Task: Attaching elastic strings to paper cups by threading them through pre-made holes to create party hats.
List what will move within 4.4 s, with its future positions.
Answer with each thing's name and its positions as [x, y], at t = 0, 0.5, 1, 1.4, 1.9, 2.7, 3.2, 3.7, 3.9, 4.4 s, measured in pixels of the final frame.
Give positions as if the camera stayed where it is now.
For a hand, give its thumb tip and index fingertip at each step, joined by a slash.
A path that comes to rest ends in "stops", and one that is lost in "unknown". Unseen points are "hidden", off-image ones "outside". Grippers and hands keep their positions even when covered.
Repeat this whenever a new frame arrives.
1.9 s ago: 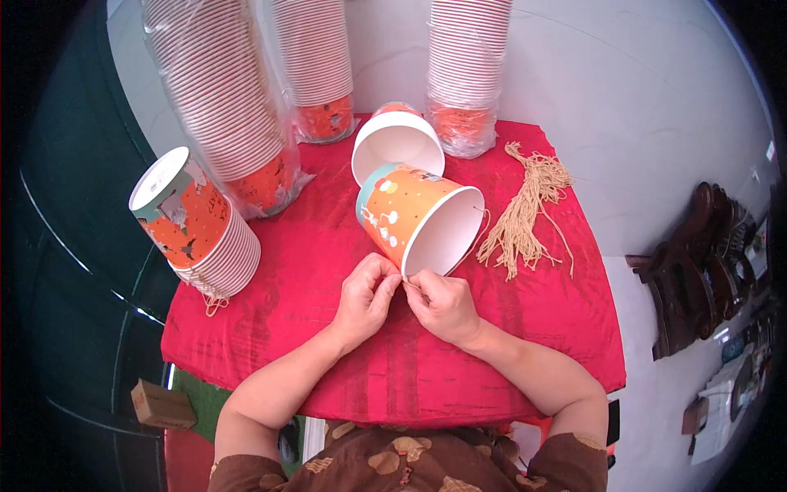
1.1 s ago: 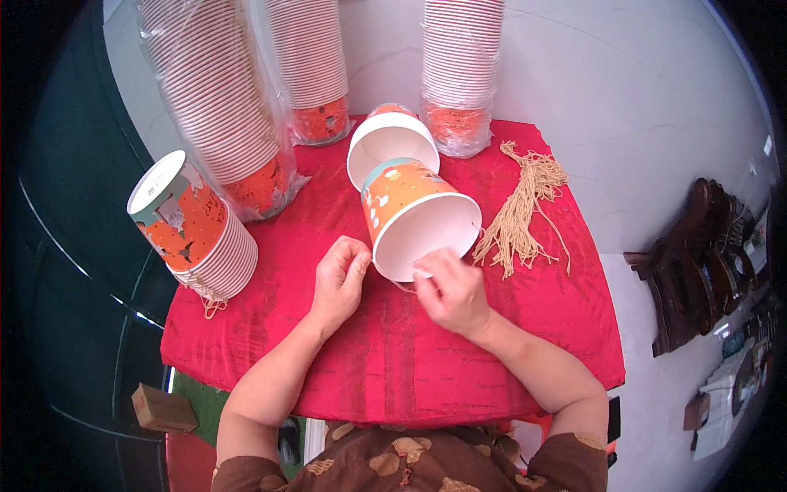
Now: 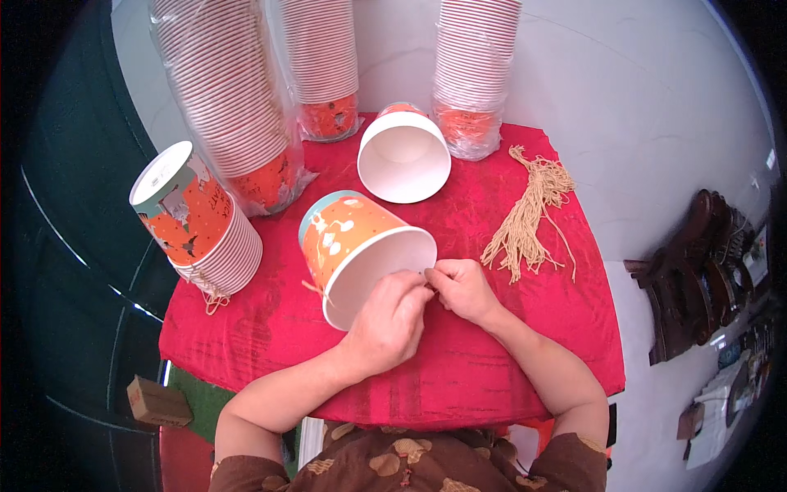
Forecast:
orange patterned paper cup: [365, 258] [364, 256] [365, 254] [365, 255] [365, 254] [363, 255] [362, 252] [369, 250] [384, 238] [388, 228]
tan elastic string: [336, 309] [415, 312] [417, 305] [417, 306] [419, 306] [423, 313] [417, 302] [428, 299] [388, 302] [384, 288]
left hand: [416, 310]/[426, 293] [399, 295]/[402, 285] stops
right hand: [429, 270]/[432, 282] [424, 278]/[421, 291] [423, 283]/[428, 289] [420, 289]/[421, 289] [423, 288]/[423, 292] [424, 291]/[426, 299] [427, 287]/[418, 280] [425, 275]/[424, 276] [436, 262]/[433, 265] [437, 257]/[433, 258]

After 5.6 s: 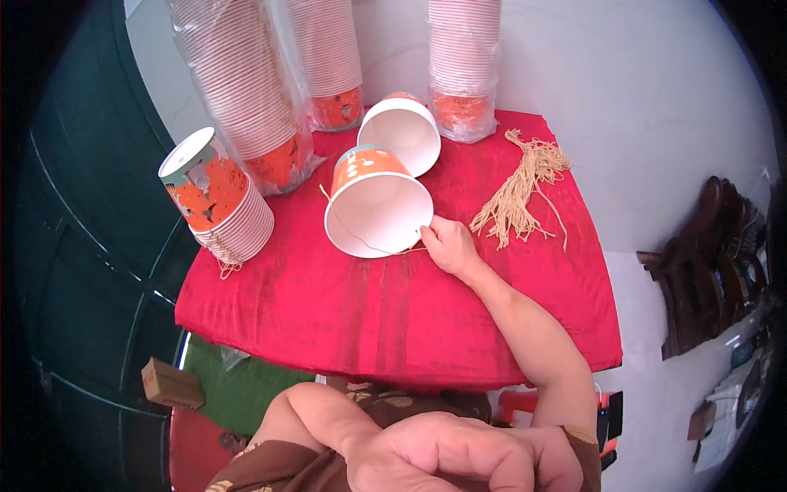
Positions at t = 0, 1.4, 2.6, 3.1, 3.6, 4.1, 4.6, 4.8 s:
tan elastic string: [375, 248] [359, 238] [365, 241] [369, 241] stops
left hand: outside [331, 341]/[348, 413] [283, 335]/[293, 360] [287, 332]/[299, 355] [283, 338]/[297, 358] [282, 336]/[296, 356] [287, 328]/[298, 349] [333, 301]/[337, 320]

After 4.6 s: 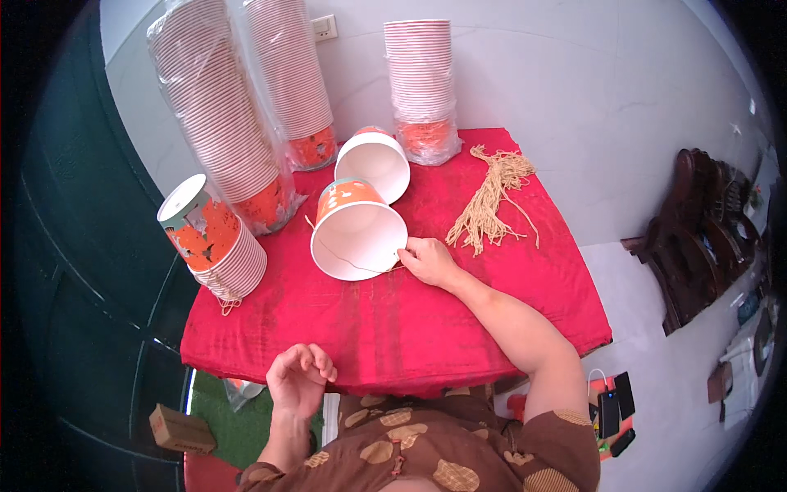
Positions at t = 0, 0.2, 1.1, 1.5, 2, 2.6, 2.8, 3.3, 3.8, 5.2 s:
tan elastic string: [358, 267] [360, 271] [383, 272] [376, 256] [375, 260] [378, 261] [379, 261] [379, 262] [380, 260] [378, 276]
left hand: [290, 349]/[303, 368] [330, 320]/[335, 337] [356, 277]/[362, 254] [381, 257]/[389, 258] [381, 257]/[389, 256] [383, 259]/[391, 258] [384, 261]/[392, 259] [383, 262]/[392, 259] [383, 261]/[392, 258] [401, 264]/[392, 259]

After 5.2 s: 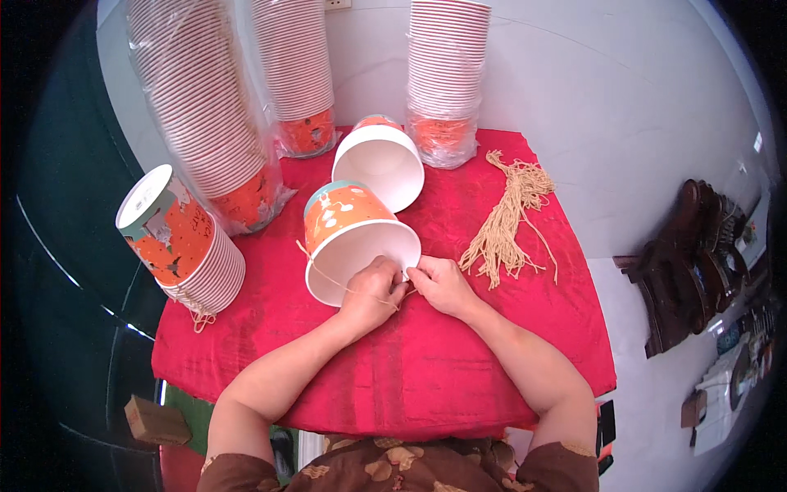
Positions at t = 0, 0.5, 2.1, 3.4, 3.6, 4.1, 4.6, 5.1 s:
orange patterned paper cup: [359, 241] [358, 243] [387, 229] [376, 240] [376, 241] [373, 239] [361, 231] [370, 237]
tan elastic string: [375, 299] [373, 305] [413, 286] [400, 292] [399, 293] [404, 309] [396, 288] [381, 323]
left hand: [403, 286]/[393, 280] [399, 285]/[394, 283] [310, 225]/[349, 232] [314, 231]/[352, 225] [312, 230]/[353, 227] [306, 226]/[348, 220] [308, 240]/[329, 224] [319, 247]/[338, 229]
right hand: [410, 270]/[407, 272] [416, 284]/[414, 281] [452, 247]/[455, 254] [444, 251]/[450, 249] [445, 250]/[450, 250] [443, 251]/[447, 250] [384, 317]/[385, 304] [383, 315]/[393, 313]

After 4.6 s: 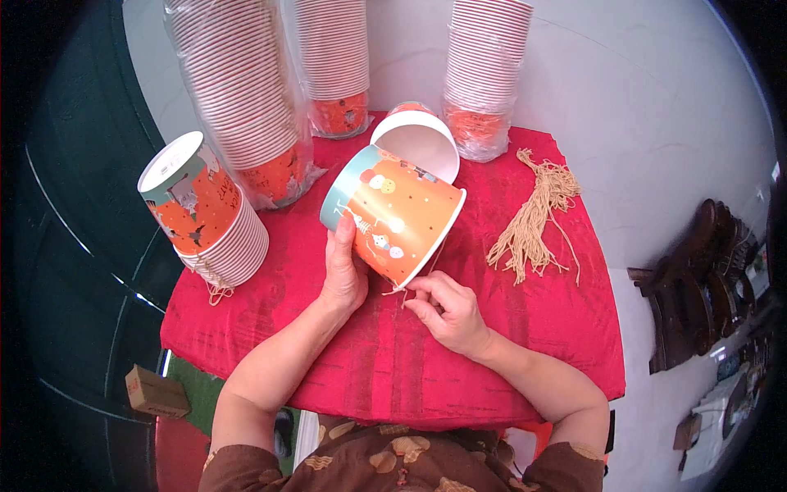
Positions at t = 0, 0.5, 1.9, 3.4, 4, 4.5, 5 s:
tan elastic string: [425, 273] [407, 307] [440, 270] [441, 279] [404, 288] [405, 294] [407, 300]
left hand: [341, 217]/[360, 204] [352, 225]/[369, 210] [332, 204]/[363, 191] [339, 209]/[367, 201] [362, 232]/[345, 211] [373, 247]/[328, 199] [295, 219]/[350, 195]
right hand: [410, 302]/[413, 289] [409, 300]/[420, 299] [468, 244]/[468, 233] [468, 246]/[473, 240] [410, 291]/[418, 283] [411, 287]/[417, 274] [447, 260]/[458, 233]

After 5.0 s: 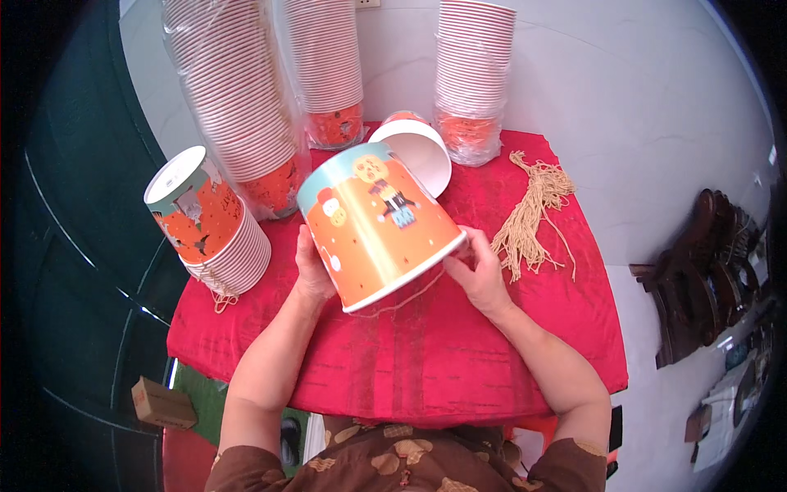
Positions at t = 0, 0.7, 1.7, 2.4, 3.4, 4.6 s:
orange patterned paper cup: [380, 226] [420, 229] [353, 191] [113, 271] [138, 175] [185, 182]
tan elastic string: [405, 301] [474, 282] [387, 264] hidden [165, 231] [184, 265]
left hand: [295, 226]/[347, 203] [353, 221]/[361, 218] [356, 230]/[286, 186] [117, 313]/[88, 299] [121, 203]/[121, 184] [177, 206]/[147, 176]
right hand: [442, 262]/[453, 235] [465, 249]/[482, 215] [448, 270]/[453, 234] [452, 263]/[444, 253] [442, 272]/[439, 267] [441, 273]/[438, 268]

